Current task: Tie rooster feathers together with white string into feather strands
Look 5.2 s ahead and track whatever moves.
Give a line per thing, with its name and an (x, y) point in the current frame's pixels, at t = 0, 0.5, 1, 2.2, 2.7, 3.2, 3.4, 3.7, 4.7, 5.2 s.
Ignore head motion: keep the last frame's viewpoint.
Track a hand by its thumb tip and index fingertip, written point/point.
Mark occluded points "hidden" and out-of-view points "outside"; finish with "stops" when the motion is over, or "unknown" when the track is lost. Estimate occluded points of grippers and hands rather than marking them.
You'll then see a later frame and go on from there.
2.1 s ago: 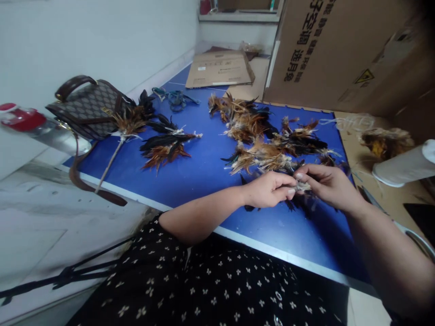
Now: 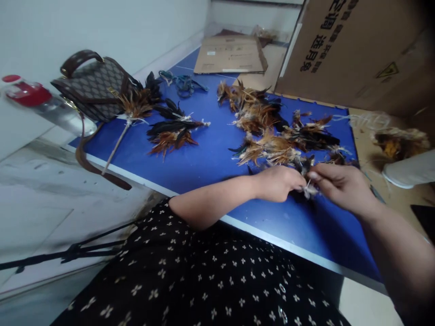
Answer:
black feather bundle tied with white string: (298, 188) (289, 189) (285, 192) (284, 191) (284, 191) (284, 205) (281, 206) (276, 209) (275, 211) (285, 208)
left hand: (292, 188)/(299, 195) (296, 172)/(300, 177) (291, 159)/(298, 149) (306, 162)/(305, 163) (308, 178)/(308, 175) (305, 181)/(305, 182) (304, 184)/(300, 182) (301, 190)/(296, 183) (297, 194)/(295, 194) (307, 184)/(295, 182)
right hand: (306, 177)/(312, 189) (301, 172)/(298, 180) (312, 173)/(306, 178) (311, 180)/(308, 195) (308, 177)/(308, 192) (304, 181)/(299, 190) (306, 184)/(303, 194) (310, 185)/(310, 196) (306, 178)/(303, 191) (304, 183)/(302, 184)

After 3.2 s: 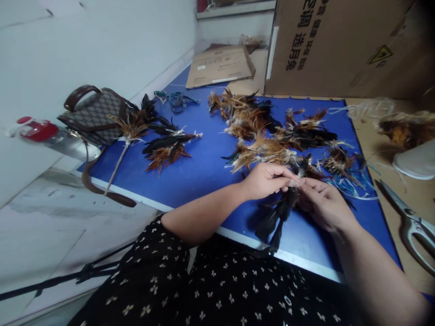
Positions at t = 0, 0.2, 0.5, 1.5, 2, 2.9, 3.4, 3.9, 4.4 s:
black feather bundle tied with white string: (280, 211) (278, 212) (272, 216) (271, 219) (281, 213) (269, 209) (270, 209) (274, 204) (279, 212)
left hand: (299, 182)/(300, 184) (299, 185)/(296, 184) (297, 192)/(292, 185) (294, 197)/(292, 197) (302, 186)/(290, 184) (291, 184)/(293, 187) (293, 186)/(296, 191) (286, 173)/(286, 178) (297, 180)/(286, 179)
right hand: (296, 183)/(295, 193) (300, 186)/(301, 197) (303, 187)/(306, 198) (297, 180)/(299, 194) (297, 185)/(297, 186) (294, 182)/(293, 181) (298, 184)/(295, 182) (298, 177)/(299, 178) (291, 183)/(297, 189)

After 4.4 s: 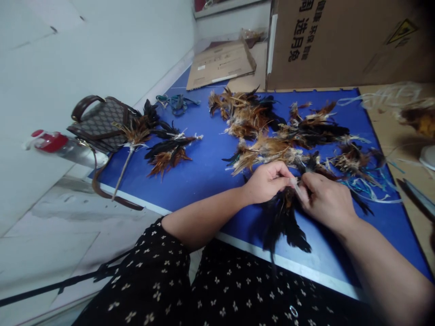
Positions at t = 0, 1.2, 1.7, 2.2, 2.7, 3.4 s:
black feather bundle tied with white string: (284, 217) (273, 216) (291, 214) (278, 216) (272, 206) (269, 209)
left hand: (303, 183)/(290, 181) (295, 188)/(294, 187) (293, 183)/(287, 183) (297, 188)/(289, 188) (297, 189)/(294, 196) (298, 190)/(300, 190)
right hand: (296, 185)/(304, 192) (298, 187)/(291, 175) (301, 185)/(297, 186) (300, 183)/(294, 177) (300, 180)/(300, 179) (306, 187)/(305, 187)

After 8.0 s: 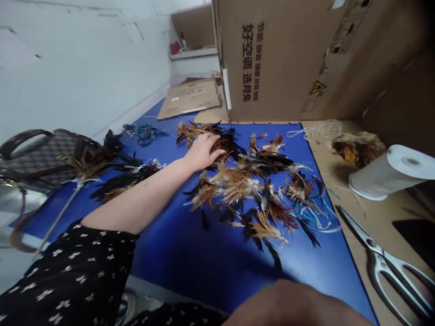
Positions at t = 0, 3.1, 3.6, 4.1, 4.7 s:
bunch of long black feathers: (228, 142) (237, 128) (260, 102) (283, 172) (258, 182)
left hand: (222, 151)/(220, 137) (233, 118)/(236, 122) (247, 88)/(243, 96) (266, 164)/(262, 168) (230, 185)/(227, 185)

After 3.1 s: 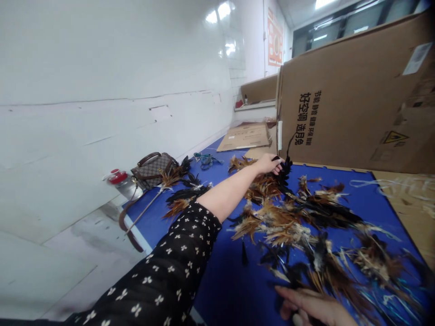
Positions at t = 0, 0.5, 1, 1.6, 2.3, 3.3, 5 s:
bunch of long black feathers: (285, 169) (316, 154) (345, 230) (313, 232) (295, 285) (304, 273) (284, 266)
left hand: (282, 161)/(285, 164) (303, 144)/(299, 149) (322, 215)/(316, 218) (282, 225)/(277, 225) (301, 265)/(304, 265) (303, 269)/(302, 272) (299, 262)/(293, 266)

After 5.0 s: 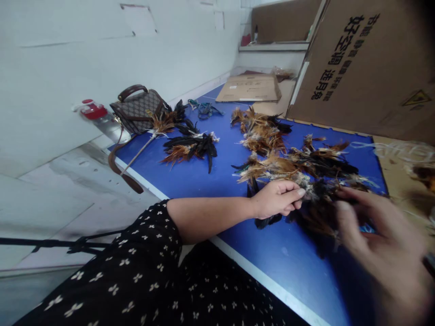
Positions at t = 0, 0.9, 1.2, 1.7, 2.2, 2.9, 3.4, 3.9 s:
bunch of long black feathers: (292, 199) (297, 197) (299, 196) (289, 195) (288, 214) (286, 203) (287, 202) (292, 213)
left hand: (314, 194)/(301, 199) (300, 181)/(297, 180) (298, 176)/(297, 183) (307, 182)/(288, 186) (320, 211)/(301, 205) (314, 203)/(295, 196) (315, 202)/(298, 193) (318, 216)/(300, 207)
right hand: (333, 207)/(344, 189) (318, 200)/(313, 187) (323, 203)/(317, 190) (306, 217)/(298, 201) (321, 202)/(322, 209) (357, 198)/(353, 210) (327, 204)/(321, 197) (313, 202)/(306, 203)

